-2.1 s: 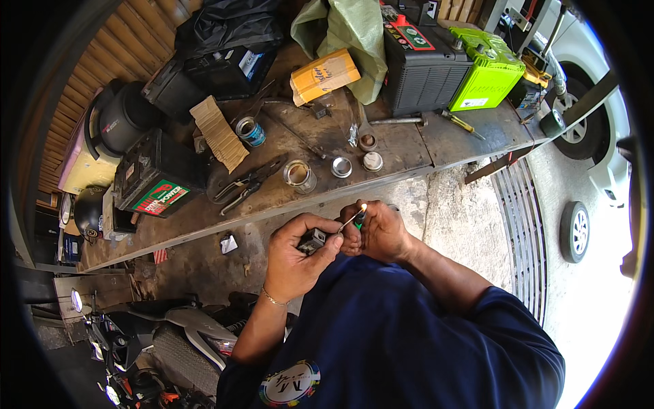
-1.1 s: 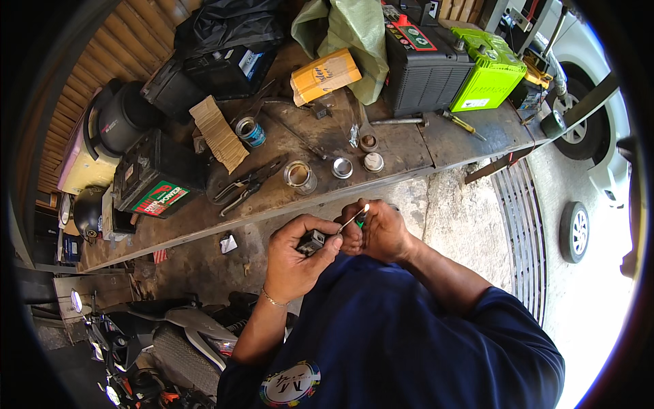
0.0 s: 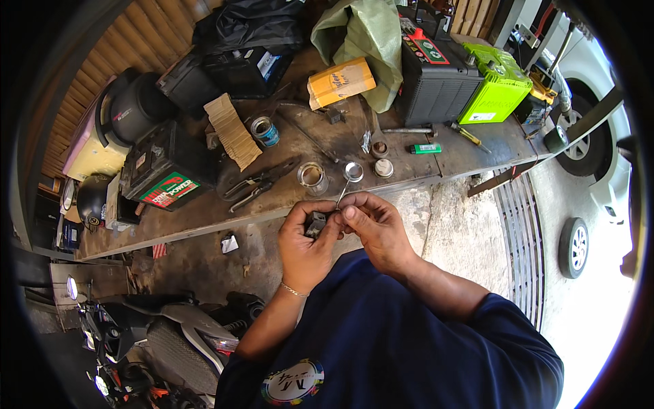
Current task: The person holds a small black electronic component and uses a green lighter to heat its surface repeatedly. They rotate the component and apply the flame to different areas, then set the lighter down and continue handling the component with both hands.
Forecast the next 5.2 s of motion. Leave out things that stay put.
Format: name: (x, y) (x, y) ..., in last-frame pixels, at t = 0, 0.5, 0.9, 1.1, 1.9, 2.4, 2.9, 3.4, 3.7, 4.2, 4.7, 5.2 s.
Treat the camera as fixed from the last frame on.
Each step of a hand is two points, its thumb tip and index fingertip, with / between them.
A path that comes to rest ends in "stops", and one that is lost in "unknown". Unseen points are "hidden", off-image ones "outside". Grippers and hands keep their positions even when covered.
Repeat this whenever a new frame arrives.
small black electronic component: (316, 224) (322, 223) (319, 226) (322, 228) (327, 239) (329, 240) (328, 243) (329, 246) (330, 247) (334, 250) (336, 247) (323, 252)
thin metal pin: (341, 195) (346, 197) (355, 209) (350, 223) (342, 223) (342, 228) (343, 234) (343, 239) (343, 240) (347, 244) (351, 245) (369, 226)
left hand: (339, 216)/(331, 208) (339, 218)/(325, 206) (334, 235)/(318, 205) (337, 241)/(319, 210) (345, 253)/(324, 222) (345, 252)/(324, 223) (346, 255)/(322, 225) (346, 259)/(326, 229) (347, 261)/(326, 230) (351, 264)/(331, 233) (351, 257)/(331, 231) (341, 267)/(317, 232)
right hand: (348, 211)/(339, 210) (344, 201)/(343, 207) (371, 225)/(371, 213) (375, 228)/(370, 215) (365, 223)/(359, 214) (386, 226)/(356, 222) (386, 230)/(357, 229) (381, 236)/(356, 232) (381, 237)/(354, 231) (379, 239)/(359, 240) (370, 245)/(360, 242) (390, 228)/(388, 219)

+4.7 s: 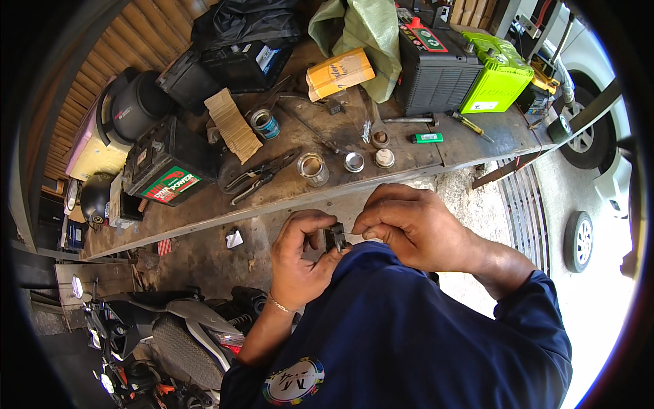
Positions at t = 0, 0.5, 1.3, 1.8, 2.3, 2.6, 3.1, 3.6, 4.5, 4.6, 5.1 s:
small black electronic component: (335, 237) (321, 242) (323, 242) (329, 238) (329, 239) (329, 237) (333, 239) (331, 237) (329, 235) (321, 235) (310, 240)
thin metal pin: (349, 234) (367, 214) (347, 238) (344, 233) (347, 230) (347, 232) (348, 233) (347, 231) (347, 229) (361, 217) (384, 198)
left hand: (351, 247)/(330, 220) (341, 257)/(316, 222) (344, 259)/(319, 220) (347, 253)/(326, 219) (345, 254)/(324, 222) (344, 248)/(323, 220) (345, 248)/(327, 222) (343, 247)/(326, 221) (343, 248)/(326, 220) (339, 251)/(321, 217) (325, 264)/(308, 216)
right hand: (369, 233)/(358, 230) (389, 215)/(387, 207) (372, 241)/(368, 233) (385, 231)/(364, 228) (370, 231)/(361, 222) (369, 235)/(360, 228) (369, 235)/(360, 229) (367, 231)/(362, 226) (368, 227)/(361, 224) (379, 217)/(372, 215) (410, 206)/(397, 204)

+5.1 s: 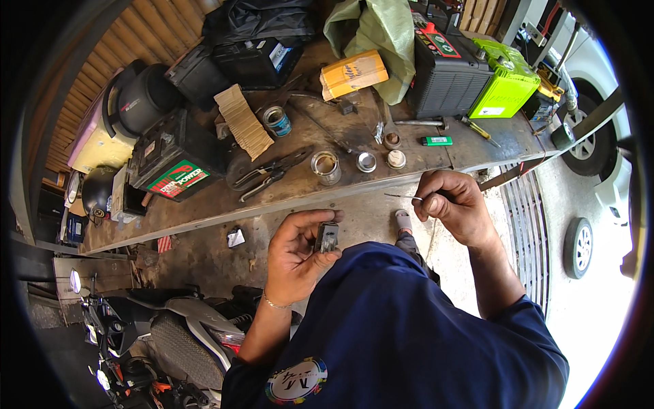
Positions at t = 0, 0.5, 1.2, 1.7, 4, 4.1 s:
small black electronic component: (327, 237) (301, 254) (394, 189) (396, 185) (431, 140) (431, 140)
green lighter: (437, 141) (437, 141) (437, 141) (430, 142) (492, 190) (492, 185)
thin metal pin: (402, 196) (389, 199) (449, 155) (418, 160) (462, 171) (456, 169)
left hand: (342, 260)/(325, 213) (315, 273)/(307, 217) (382, 211)/(368, 181) (392, 210)/(367, 183) (463, 176)/(461, 174) (457, 175)/(454, 174)
right hand: (428, 205)/(414, 203) (414, 204)/(402, 200) (453, 157)/(453, 155) (428, 163)/(426, 156) (466, 187)/(477, 182) (467, 186)/(473, 183)

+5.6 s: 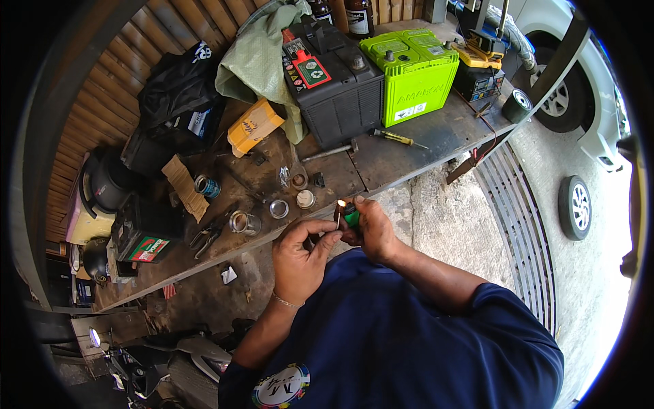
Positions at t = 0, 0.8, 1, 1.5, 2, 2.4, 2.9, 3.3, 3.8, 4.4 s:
green lighter: (350, 216) (351, 226) (352, 224) (350, 229) (352, 228) (352, 227) (352, 229) stops
thin metal pin: (338, 220) (340, 226) (342, 225) (342, 230) (343, 230) (343, 229) (343, 231) stops
left hand: (338, 232)/(330, 226) (335, 239)/(329, 230) (335, 241)/(331, 231) (337, 243)/(331, 233) (337, 243)/(333, 233) (336, 243)/(334, 233) (336, 245)/(334, 236) (338, 245)/(334, 235) stops
right hand: (355, 196)/(342, 227) (350, 200)/(351, 240) (351, 200)/(351, 240) (349, 204)/(351, 244) stops

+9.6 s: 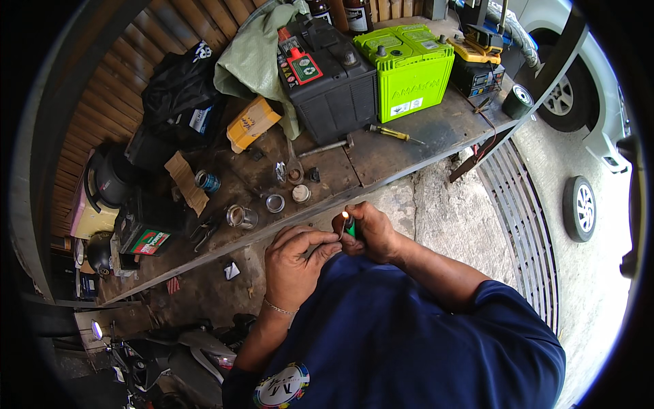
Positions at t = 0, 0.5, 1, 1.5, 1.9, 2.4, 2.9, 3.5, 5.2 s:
green lighter: (350, 227) (350, 227) (349, 229) (349, 228) (348, 231) (348, 231) (349, 232) (349, 229) (365, 157)
thin metal pin: (342, 229) (342, 230) (342, 230) (342, 230) (341, 231) (341, 231) (341, 232) (340, 232) (313, 216)
left hand: (339, 245)/(330, 235) (339, 246)/(330, 236) (338, 245)/(330, 235) (337, 246)/(329, 236) (338, 245)/(330, 235) (338, 246)/(329, 235) (338, 246)/(328, 235) (337, 246)/(327, 237) (312, 232)/(302, 231)
right hand: (346, 202)/(348, 240) (346, 204)/(349, 240) (346, 204)/(348, 242) (344, 208)/(348, 242) (343, 210)/(345, 242) (341, 211)/(345, 242) (342, 215)/(344, 242) (342, 209)/(346, 239) (319, 232)/(314, 233)

